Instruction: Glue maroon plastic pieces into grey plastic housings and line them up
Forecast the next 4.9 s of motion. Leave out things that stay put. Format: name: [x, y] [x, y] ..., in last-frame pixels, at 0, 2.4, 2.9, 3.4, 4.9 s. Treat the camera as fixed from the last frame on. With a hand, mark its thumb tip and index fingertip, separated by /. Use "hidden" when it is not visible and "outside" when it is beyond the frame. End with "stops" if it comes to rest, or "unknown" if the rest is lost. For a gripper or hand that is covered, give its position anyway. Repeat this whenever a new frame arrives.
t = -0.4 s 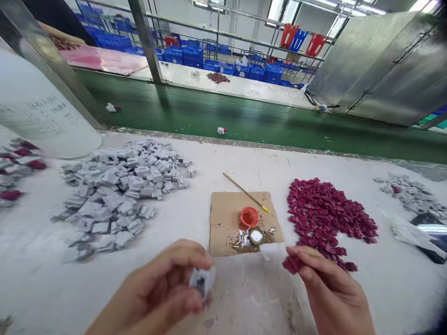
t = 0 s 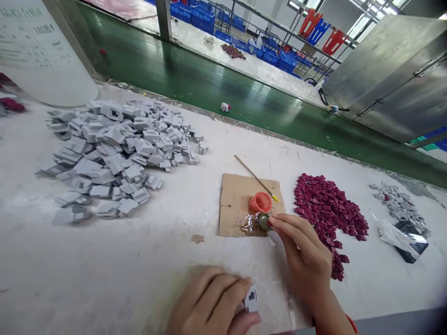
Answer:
grey plastic housing: hidden [254, 111] [241, 109] stops
maroon plastic piece: [270, 223] [260, 111] [245, 107] stops
maroon plastic piece: hidden hidden hidden [333, 271] [268, 222]

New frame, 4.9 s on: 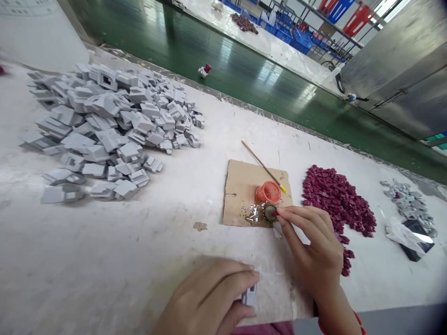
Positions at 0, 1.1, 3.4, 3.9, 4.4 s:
grey plastic housing: [249, 293] [233, 272] [260, 71] stops
maroon plastic piece: [277, 213] [239, 266] [264, 78] stops
maroon plastic piece: hidden hidden [299, 226] [277, 214] [278, 215]
left hand: [245, 297]/[258, 280] [236, 272]/[243, 271] [263, 295]/[255, 247] unknown
right hand: [283, 217]/[279, 216] [260, 276]/[253, 277] [312, 235]/[307, 227] [286, 220]/[279, 214] [285, 219]/[277, 214]

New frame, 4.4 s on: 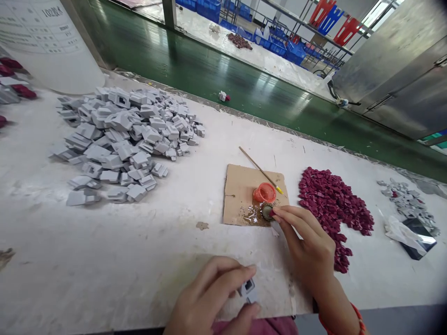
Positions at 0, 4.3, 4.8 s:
maroon plastic piece: hidden [313, 243] [274, 212]
right hand: [280, 217]/[272, 212] [319, 249]/[317, 239] [281, 216]/[274, 211]

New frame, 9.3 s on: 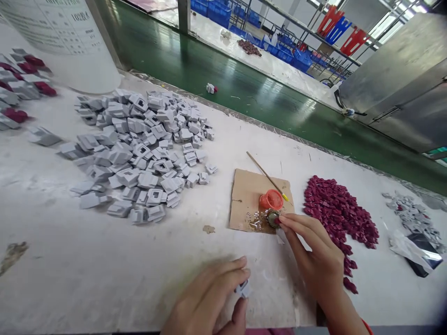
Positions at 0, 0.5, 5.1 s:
grey plastic housing: hidden [242, 286] [222, 100]
maroon plastic piece: [278, 221] [283, 224] [227, 104]
right hand: [290, 228]/[280, 222] [291, 234]/[288, 228] [291, 226]/[281, 221]

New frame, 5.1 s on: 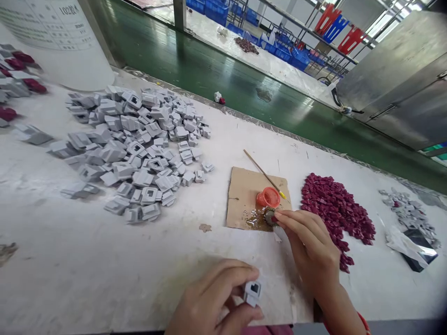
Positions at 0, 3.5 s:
grey plastic housing: [253, 292] [220, 96]

